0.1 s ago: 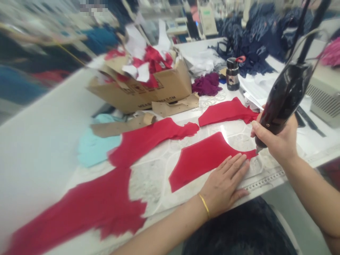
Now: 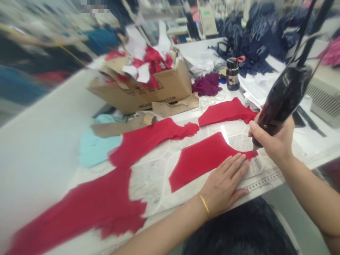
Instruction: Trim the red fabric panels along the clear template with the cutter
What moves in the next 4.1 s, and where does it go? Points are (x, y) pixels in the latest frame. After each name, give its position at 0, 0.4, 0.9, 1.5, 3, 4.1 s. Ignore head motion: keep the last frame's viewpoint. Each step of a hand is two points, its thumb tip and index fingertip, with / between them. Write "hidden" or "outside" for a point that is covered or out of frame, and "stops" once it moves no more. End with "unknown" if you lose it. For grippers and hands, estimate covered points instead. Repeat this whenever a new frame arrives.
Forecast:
black handheld electric cutter: (280, 101) (278, 98) (265, 120) (282, 97) (242, 93) (231, 85)
left hand: (250, 193)/(249, 164) (249, 192)/(247, 165) (248, 187)/(245, 167) (255, 190)/(246, 171) (231, 177)/(228, 150) (239, 181)/(227, 151)
right hand: (245, 121)/(263, 114) (240, 119)/(257, 111) (234, 141)/(250, 131) (254, 116)/(273, 112) (222, 111)/(240, 105) (206, 99)/(222, 90)

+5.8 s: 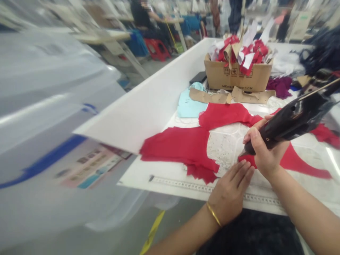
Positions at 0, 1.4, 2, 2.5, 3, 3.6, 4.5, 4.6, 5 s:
black handheld electric cutter: (290, 122) (294, 141) (298, 102) (298, 103) (297, 104) (297, 112) (320, 101) (318, 103) (321, 105)
left hand: (242, 185)/(255, 169) (231, 177)/(242, 159) (278, 182)/(274, 159) (280, 186)/(274, 159) (279, 188)/(275, 160) (281, 188)/(274, 161) (275, 178)/(268, 153) stops
right hand: (249, 128)/(261, 125) (253, 143)/(262, 136) (267, 104)/(283, 101) unknown

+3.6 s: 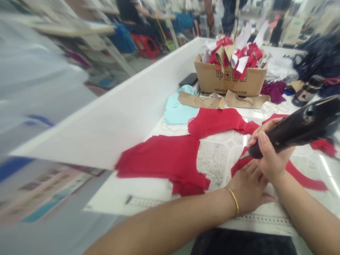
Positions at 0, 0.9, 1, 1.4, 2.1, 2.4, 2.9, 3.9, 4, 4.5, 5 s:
black handheld electric cutter: (297, 127) (316, 115) (313, 116) (316, 118) (339, 114) (336, 113) (334, 154) (337, 162) (338, 161) outside outside
left hand: (278, 201)/(270, 171) (272, 192)/(264, 163) (272, 192)/(264, 163) (272, 190)/(263, 164) (269, 185)/(262, 161) (263, 175)/(263, 160) (256, 162)/(261, 157) (257, 164)/(263, 162) (254, 164)/(263, 163) (262, 170)/(279, 167) (267, 165)/(284, 163)
right hand: (257, 132)/(258, 140) (284, 114)/(296, 115) (282, 115)/(295, 115) (290, 117)/(303, 116) (307, 110)/(324, 115) (303, 111)/(319, 116) (297, 146)/(308, 138) (302, 156)/(314, 149) (299, 155)/(308, 152) (324, 154)/(339, 147) (322, 155)/(330, 160)

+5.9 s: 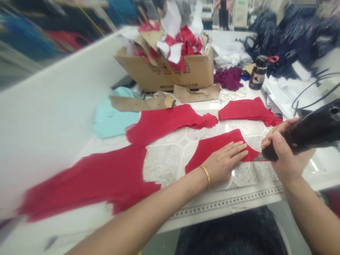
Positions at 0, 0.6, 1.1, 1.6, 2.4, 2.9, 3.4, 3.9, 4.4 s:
black handheld electric cutter: (307, 132) (321, 132) (327, 135) hidden hidden (333, 94) stops
red fabric panel with curved neckline: (218, 145) (218, 145) (218, 145) (215, 158) (69, 189) (95, 177) stops
left hand: (239, 161)/(249, 153) (234, 159)/(248, 152) (198, 154)/(195, 152) (191, 158)/(180, 167) (23, 180)/(42, 182) (100, 175)/(107, 173) (206, 135)/(214, 128) (217, 119)/(219, 122) (223, 115)/(222, 121)
right hand: (270, 131)/(276, 131) (287, 128)/(296, 121) (296, 129)/(304, 128) unknown

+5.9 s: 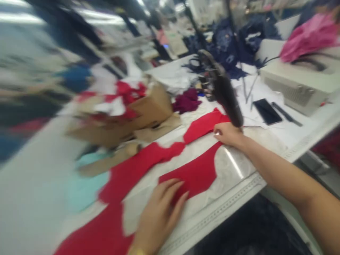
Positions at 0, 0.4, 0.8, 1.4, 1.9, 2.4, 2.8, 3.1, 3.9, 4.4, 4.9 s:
red fabric panel with narrow strap: (195, 172) (191, 170) (202, 170) (193, 162) (198, 167) (205, 166) (202, 168) (201, 168) (196, 173) stops
sheer red mesh panel: hidden hidden hidden hidden hidden (131, 171) (128, 172) (128, 171) (143, 166) outside (191, 188)
left hand: (180, 200)/(182, 188) (208, 178)/(210, 180) (196, 177)/(204, 169) (197, 181)/(201, 167) (196, 194)/(200, 183) (175, 158)/(179, 152) (177, 153)/(176, 153) (178, 149)/(176, 151) (137, 176)/(149, 170) outside/(166, 236) (178, 189)/(164, 200)
right hand: (214, 136)/(213, 136) (214, 134)/(214, 135) (215, 135)/(214, 135) (215, 136)/(215, 136) (220, 137)/(219, 136) (218, 134)/(217, 133) (207, 139)/(207, 139) (199, 146)/(198, 145) (181, 176)/(184, 178) (220, 154)/(221, 144) (220, 146)/(224, 145)

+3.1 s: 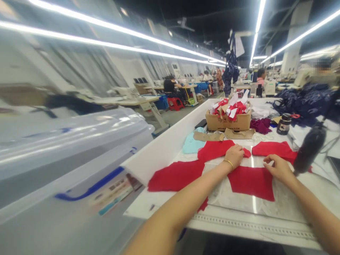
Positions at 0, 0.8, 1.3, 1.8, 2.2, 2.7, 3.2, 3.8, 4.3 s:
sheer red mesh panel: (218, 149) (227, 152) (248, 213) (248, 189) (254, 183) (255, 182) (255, 183) (253, 183) (258, 185)
left hand: (244, 155)/(243, 156) (222, 156)/(228, 156) (232, 206)/(236, 206) (237, 183)/(228, 183) (237, 172)/(230, 178) (233, 176)/(232, 176) (230, 173)/(230, 177) (236, 189)/(237, 192) (256, 197)/(259, 184)
right hand: (265, 163)/(263, 161) (257, 174)/(254, 177) (298, 178)/(295, 172) (282, 173)/(283, 175) (284, 166)/(287, 168) (283, 166)/(284, 167) (282, 166)/(285, 167) (282, 166)/(284, 167) (282, 169)/(281, 169)

